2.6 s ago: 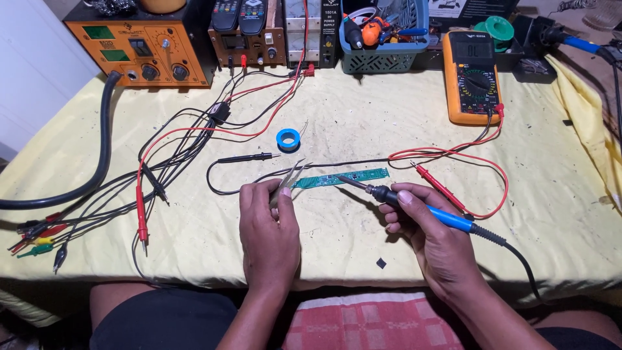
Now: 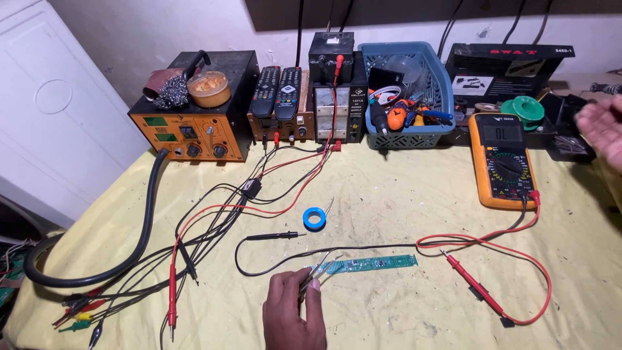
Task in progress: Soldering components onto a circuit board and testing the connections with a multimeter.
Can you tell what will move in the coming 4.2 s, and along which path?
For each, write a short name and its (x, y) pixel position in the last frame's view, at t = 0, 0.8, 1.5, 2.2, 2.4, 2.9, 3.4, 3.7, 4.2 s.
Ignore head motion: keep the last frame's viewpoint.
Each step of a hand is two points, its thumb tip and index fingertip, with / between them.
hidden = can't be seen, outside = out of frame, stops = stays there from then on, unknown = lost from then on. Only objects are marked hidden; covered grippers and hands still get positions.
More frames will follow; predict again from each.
metal tweezers: (313, 275) outside (574, 316) (561, 341) stops
red multimeter probe: (473, 283) (473, 283) (473, 283) (466, 279) (475, 277) (494, 290) (506, 293) (454, 284) (389, 277)
black multimeter probe: (273, 236) (273, 236) (273, 236) (273, 236) (273, 238) (271, 226) (260, 230) (282, 251) (302, 264)
left hand: (314, 284)/(314, 270) outside/(424, 322) (398, 340)/(403, 332) (358, 304)/(364, 293) (288, 256)/(297, 241) (272, 233)/(276, 227) (274, 235)/(254, 237) (305, 259)/(300, 248) (322, 274)/(323, 265)
right hand: (604, 105)/(590, 108) (417, 329)/(402, 325) (565, 291)/(577, 337) (466, 283)/(469, 282) (473, 280)/(475, 281) (490, 295)/(479, 282) (496, 287)/(535, 289) (446, 291)/(451, 274) (373, 275)/(369, 261)

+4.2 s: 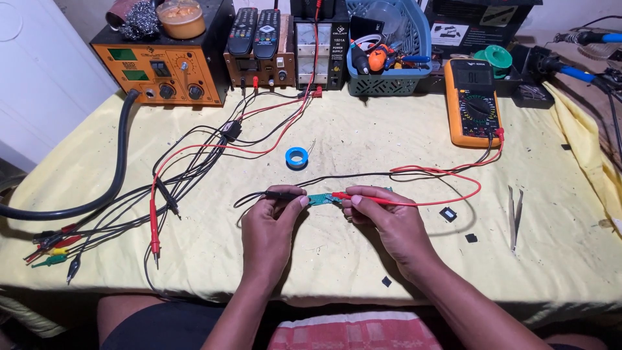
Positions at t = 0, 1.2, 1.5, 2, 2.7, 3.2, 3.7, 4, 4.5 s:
red multimeter probe: (366, 199) (356, 205) stops
right hand: (352, 198)/(348, 188) (339, 207)/(334, 192) stops

